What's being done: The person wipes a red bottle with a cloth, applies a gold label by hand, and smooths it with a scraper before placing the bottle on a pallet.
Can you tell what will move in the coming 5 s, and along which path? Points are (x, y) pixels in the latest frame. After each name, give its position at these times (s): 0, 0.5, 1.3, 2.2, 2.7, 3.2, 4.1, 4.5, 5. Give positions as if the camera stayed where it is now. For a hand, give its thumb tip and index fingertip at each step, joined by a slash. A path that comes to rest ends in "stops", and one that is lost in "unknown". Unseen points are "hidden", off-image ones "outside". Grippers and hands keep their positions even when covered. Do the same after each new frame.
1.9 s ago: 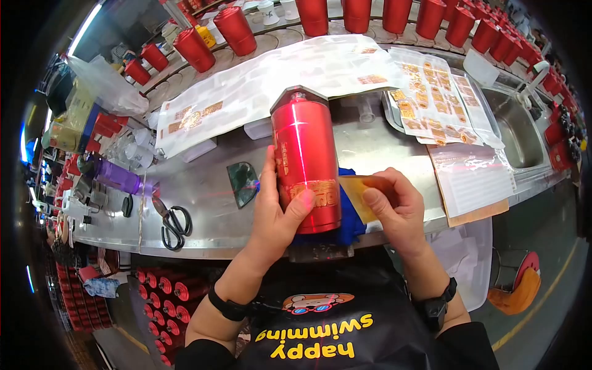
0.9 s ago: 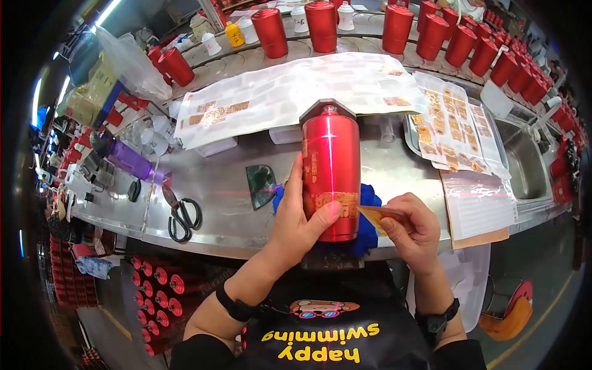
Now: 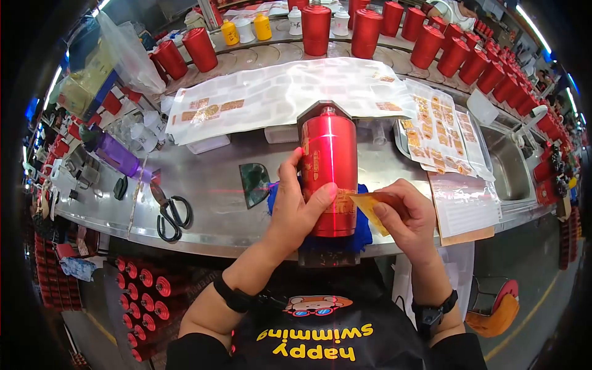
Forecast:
yellow plastic scraper: (372, 207) (357, 199) (343, 216) (344, 233) (393, 207) (380, 212) (369, 215) (362, 217) (366, 220)
left hand: (334, 186)/(301, 152) (326, 241)/(292, 177) (333, 236)/(297, 177) (334, 236)/(298, 178) (341, 224)/(347, 180) (342, 194)/(335, 131) (345, 241)/(305, 176) (327, 216)/(301, 169) (330, 237)/(301, 183)
right hand: (374, 207)/(374, 196) (342, 190)/(345, 177) (349, 231)/(343, 219) (348, 243)/(348, 228) (397, 201)/(395, 193) (387, 199)/(384, 193) (376, 200)/(375, 198) (367, 206)/(369, 201) (372, 208)/(373, 202)

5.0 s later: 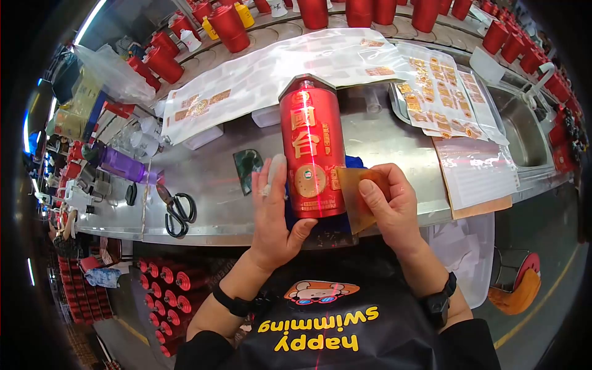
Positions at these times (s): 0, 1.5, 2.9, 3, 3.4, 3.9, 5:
yellow plastic scraper: (357, 196) (332, 173) (315, 171) (314, 223) (319, 192) (345, 176) hidden
left hand: (319, 218)/(280, 164) (316, 216)/(269, 161) (326, 215)/(276, 155) (325, 213)/(272, 151) (333, 218)/(274, 151) (312, 174)/(276, 140) (316, 216)/(282, 170)
right hand: (361, 183)/(364, 176) (330, 172)/(331, 159) (331, 183)/(324, 168) (315, 235)/(303, 220) (312, 157)/(313, 144) (346, 149)/(348, 143) (471, 179)/(461, 167)

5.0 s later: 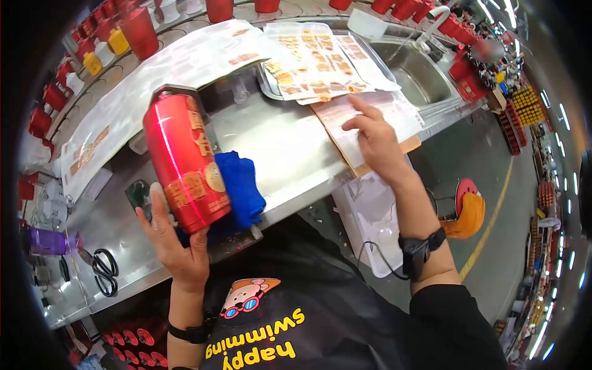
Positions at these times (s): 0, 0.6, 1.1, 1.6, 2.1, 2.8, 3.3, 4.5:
right hand: (363, 131)/(346, 124) (356, 149)/(359, 136) (330, 144)/(346, 133) (364, 126)/(363, 123) (420, 127)/(420, 128) (377, 152)/(379, 147) (426, 134)/(422, 132) (423, 116)/(421, 115)

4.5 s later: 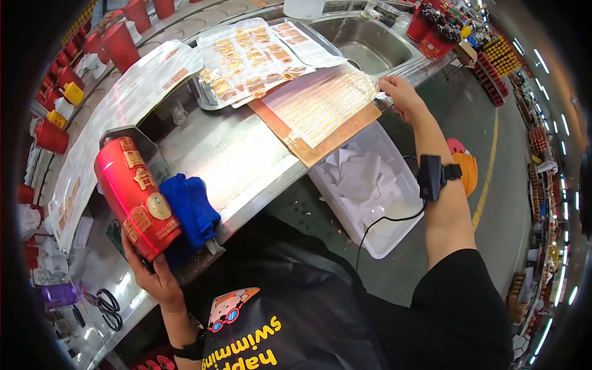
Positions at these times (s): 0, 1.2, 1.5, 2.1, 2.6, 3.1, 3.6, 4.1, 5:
red bottle with gold labels: (137, 196) (137, 195) (121, 204) (102, 222) (119, 209) (119, 209) (119, 209) (120, 209) (112, 214)
thin gold label strip: hidden hidden (225, 177) (148, 271) (159, 242) (160, 249) (163, 243) (168, 240) (168, 238)
left hand: (152, 251)/(122, 228) (162, 251)/(120, 232) (162, 251)/(108, 237) (149, 280)/(120, 234) (143, 260)/(145, 261) (149, 257)/(146, 252) (145, 256)/(141, 258) (151, 249)/(135, 249) (166, 271)/(153, 271)
right hand: (378, 83)/(377, 83) (342, 133)/(342, 131) (250, 173)/(246, 172) (158, 263)/(149, 261) (178, 229)/(182, 222) (168, 243)/(171, 232) (180, 227)/(185, 220) (183, 225)/(194, 217) (186, 220)/(192, 216)

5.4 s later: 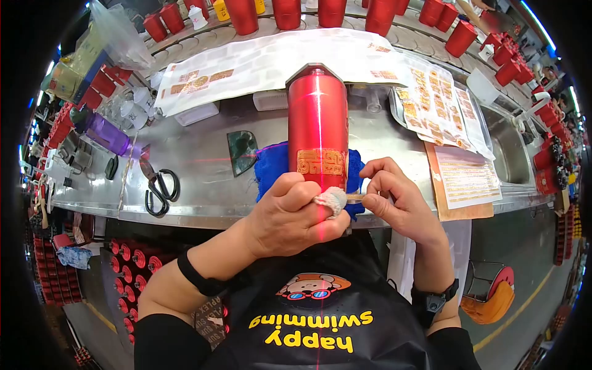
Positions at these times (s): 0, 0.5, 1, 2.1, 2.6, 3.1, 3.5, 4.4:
left hand: (328, 222)/(342, 218) (325, 221)/(341, 221) (317, 219)/(333, 217) stops

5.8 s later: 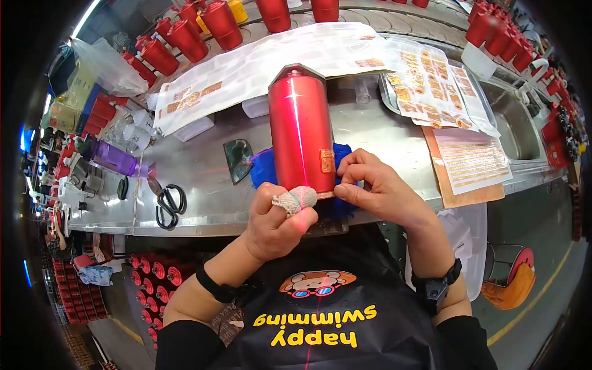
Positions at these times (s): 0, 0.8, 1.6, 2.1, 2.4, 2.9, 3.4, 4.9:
red bottle with gold labels: (302, 135) (300, 137) (301, 135) (296, 136) (295, 139) (298, 134) (296, 134) (287, 138)
yellow plastic scraper: hidden hidden (371, 192) (360, 185) (317, 204) (309, 209) (318, 207) (321, 180)
thin gold label strip: (325, 195) (317, 196) (321, 196) (310, 197) (303, 197) stops
left hand: (306, 219)/(314, 212) (301, 192)/(275, 152) (298, 222)/(308, 216) (314, 218)/(322, 212) (298, 210)/(283, 172) (297, 200)/(271, 157) (312, 196)/(281, 140) (295, 197)/(264, 143)
right hand: (337, 193)/(349, 194) (334, 202)/(345, 194) (373, 176)/(373, 159) (358, 172)/(359, 156) (334, 213)/(323, 205) (327, 222)/(320, 216) (330, 220)/(327, 214) (313, 178)/(319, 167)

